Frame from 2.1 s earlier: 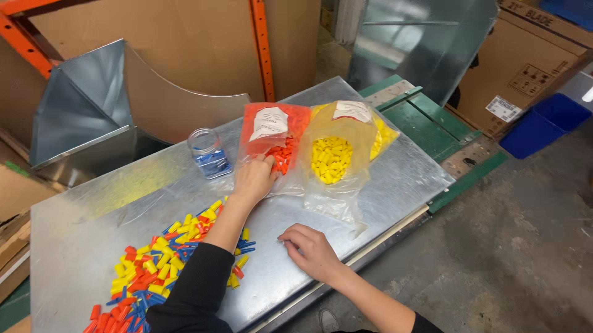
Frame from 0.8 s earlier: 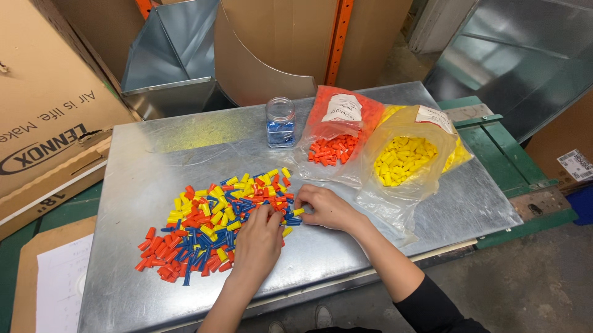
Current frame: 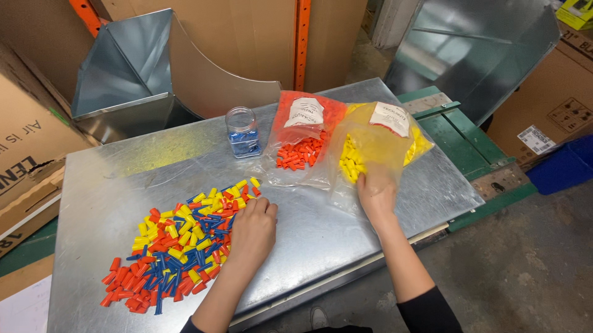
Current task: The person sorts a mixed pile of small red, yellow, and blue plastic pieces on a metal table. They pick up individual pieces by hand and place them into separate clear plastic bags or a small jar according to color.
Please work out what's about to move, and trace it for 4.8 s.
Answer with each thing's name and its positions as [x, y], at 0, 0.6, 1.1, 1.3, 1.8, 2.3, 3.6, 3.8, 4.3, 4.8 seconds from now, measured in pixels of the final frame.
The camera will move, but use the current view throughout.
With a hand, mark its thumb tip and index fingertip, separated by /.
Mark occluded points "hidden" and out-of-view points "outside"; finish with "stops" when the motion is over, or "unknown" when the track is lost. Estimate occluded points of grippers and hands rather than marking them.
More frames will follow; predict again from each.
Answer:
small bunch of blue plastic anchors: [268, 231] [268, 231] [269, 229] [272, 230] [298, 216] [293, 165] [240, 116] [238, 120] hidden hidden
blue plastic anchor: hidden hidden hidden hidden hidden hidden hidden hidden [234, 223] [243, 210]
left hand: [271, 219]/[273, 211] [264, 235]/[268, 227] [254, 241]/[252, 236] [255, 223]/[256, 215] [276, 218]/[284, 214] [236, 136]/[236, 132] [144, 241]/[146, 234] [170, 241]/[171, 234] [210, 224]/[212, 215] [201, 200]/[203, 195]
right hand: [364, 173]/[367, 165] [289, 227]/[284, 219] [274, 236]/[272, 229] [276, 236]/[273, 231] [300, 227]/[300, 219] [291, 173]/[296, 163] [231, 113]/[231, 110] [232, 120]/[231, 115] [239, 228]/[233, 219] [246, 216]/[234, 210]

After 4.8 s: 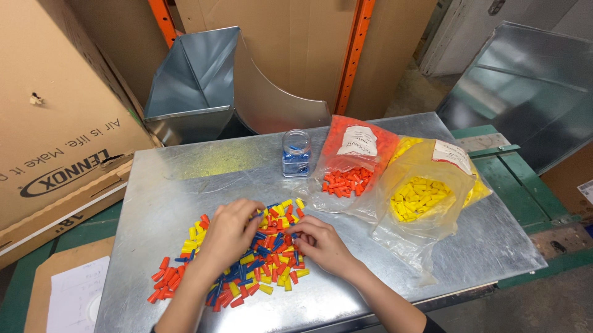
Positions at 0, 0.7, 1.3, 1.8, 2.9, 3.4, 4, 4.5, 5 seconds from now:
blue plastic anchor: [296, 235] [347, 200] [303, 133] hidden hidden hidden hidden hidden hidden
blue plastic anchor: [258, 213] [290, 141] hidden hidden hidden hidden hidden hidden hidden
yellow wire connector: [302, 273] [302, 273] [302, 273] [302, 273] [302, 274] [349, 240] hidden hidden hidden
yellow wire connector: hidden hidden hidden hidden hidden [289, 290] [294, 282] [389, 224] [412, 212]
left hand: [260, 219]/[262, 215] [296, 143]/[296, 139] [255, 172]/[260, 166] [217, 215]/[222, 210] [292, 291]/[293, 280] [289, 297]/[290, 287] [297, 289]/[292, 279] [387, 230]/[386, 221] [398, 208]/[405, 207]
right hand: [298, 241]/[287, 234] [345, 203]/[344, 193] [302, 136]/[300, 129] [301, 148]/[298, 141] [305, 285]/[302, 273] [348, 249]/[349, 242] [413, 216]/[423, 205] [357, 269]/[352, 262] [366, 275]/[361, 271]

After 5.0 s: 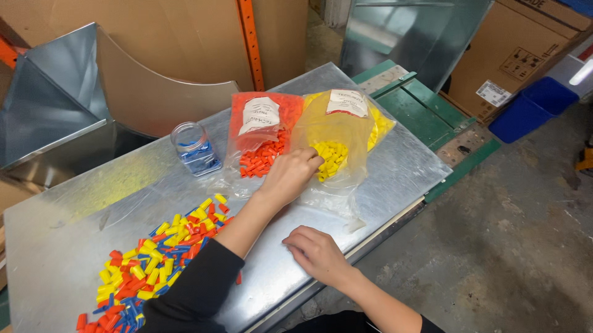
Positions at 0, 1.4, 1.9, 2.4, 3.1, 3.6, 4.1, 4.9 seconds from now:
red wire connector: [239, 277] [263, 186] hidden hidden hidden hidden hidden hidden
blue plastic anchor: hidden [238, 239] [238, 239] [238, 239] [238, 239] [238, 239] [238, 239] [241, 224]
left hand: [307, 168]/[313, 165] [224, 269]/[227, 259] [222, 267]/[227, 260] [227, 263]/[232, 258] [248, 166]/[249, 157] [238, 168]/[241, 160] [207, 260]/[211, 252] [196, 230]/[205, 220]
right hand: [292, 245]/[285, 243] [259, 193]/[250, 190] [274, 159]/[264, 154] [283, 160]/[272, 155] [281, 160]/[274, 155] [278, 165]/[271, 158] [241, 244]/[230, 239] [239, 227]/[238, 224]

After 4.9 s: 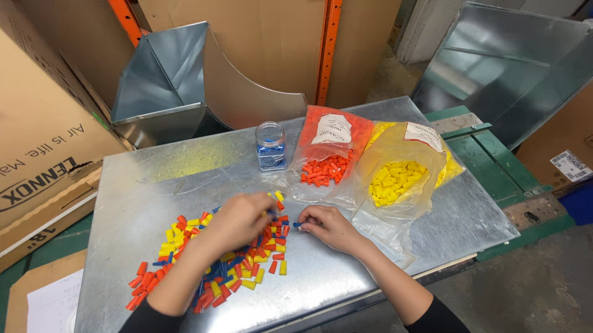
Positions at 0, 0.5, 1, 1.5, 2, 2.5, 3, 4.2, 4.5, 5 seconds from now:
blue plastic anchor: [297, 225] [301, 156] [273, 120] hidden hidden hidden hidden hidden hidden hidden
blue plastic anchor: [271, 214] [263, 138] hidden hidden hidden hidden hidden hidden hidden hidden
yellow wire connector: [283, 267] [283, 267] [283, 267] [283, 267] [283, 267] [283, 267] [283, 271] [379, 189] hidden hidden
yellow wire connector: [259, 275] [259, 275] [259, 275] [259, 275] [259, 275] [259, 275] hidden hidden [269, 261] [363, 209]
left hand: [267, 217]/[275, 211] [268, 141]/[270, 137] [251, 146]/[256, 139] [216, 186]/[223, 181] [218, 226]/[223, 219] [245, 260]/[249, 253] [270, 282]/[270, 271] [261, 277]/[264, 265] [269, 265]/[273, 256] [364, 214]/[367, 206]
right hand: [300, 227]/[300, 224] [302, 163]/[302, 153] [274, 126]/[272, 119] [268, 134]/[265, 130] [286, 176]/[280, 171] [297, 232]/[294, 227] [281, 282]/[280, 271] [381, 198]/[385, 192] [386, 193]/[391, 185] [379, 221]/[381, 211]

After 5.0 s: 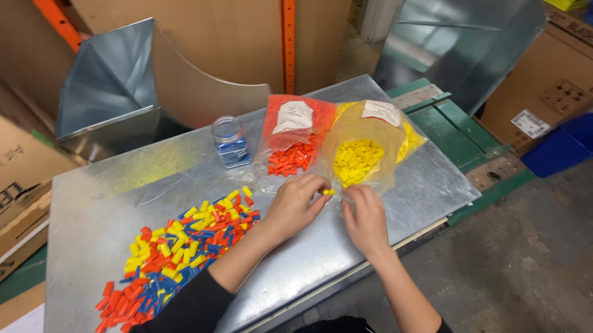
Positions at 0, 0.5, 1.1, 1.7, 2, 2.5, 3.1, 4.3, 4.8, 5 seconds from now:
left hand: [327, 197]/[328, 189] [359, 169]/[358, 160] [330, 184]/[329, 180] [220, 255]/[221, 246] [236, 251]/[234, 246] [233, 242]/[232, 238] [240, 226]/[238, 219] [276, 160]/[277, 159] [247, 217]/[248, 212] [245, 217]/[246, 214]
right hand: [346, 202]/[345, 192] [359, 227]/[354, 223] [339, 226]/[333, 223] [255, 244]/[251, 240] [249, 241]/[247, 237] [257, 234]/[254, 231] [305, 156]/[303, 154] [272, 240]/[272, 235] [264, 229]/[260, 223] [263, 228]/[262, 224]

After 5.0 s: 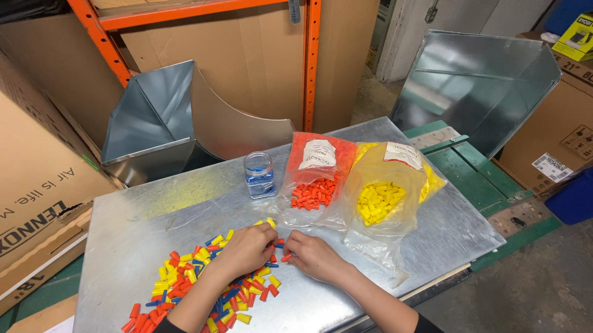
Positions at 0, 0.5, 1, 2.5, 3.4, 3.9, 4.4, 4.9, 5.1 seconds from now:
red wire connector: [286, 257] [307, 206] hidden hidden hidden hidden hidden hidden hidden
yellow wire connector: [274, 281] [274, 281] [274, 281] [274, 281] [274, 281] [277, 279] [350, 234] hidden hidden
yellow wire connector: [244, 318] [244, 318] [244, 318] [244, 318] [244, 318] [245, 317] [247, 317] [302, 273] [336, 241]
left hand: [272, 249]/[273, 245] [261, 237]/[267, 231] [271, 235]/[272, 230] [279, 213]/[279, 207] [228, 313]/[230, 303] [248, 327]/[247, 316] [250, 325]/[245, 316] [308, 281]/[298, 275] [338, 249]/[337, 240]
right hand: [288, 261]/[287, 256] [307, 209]/[306, 210] [323, 185]/[324, 181] [327, 215]/[324, 211] [273, 275]/[267, 271] [278, 289]/[272, 281] [346, 245]/[343, 236] [364, 217]/[371, 206] [367, 236]/[371, 223]

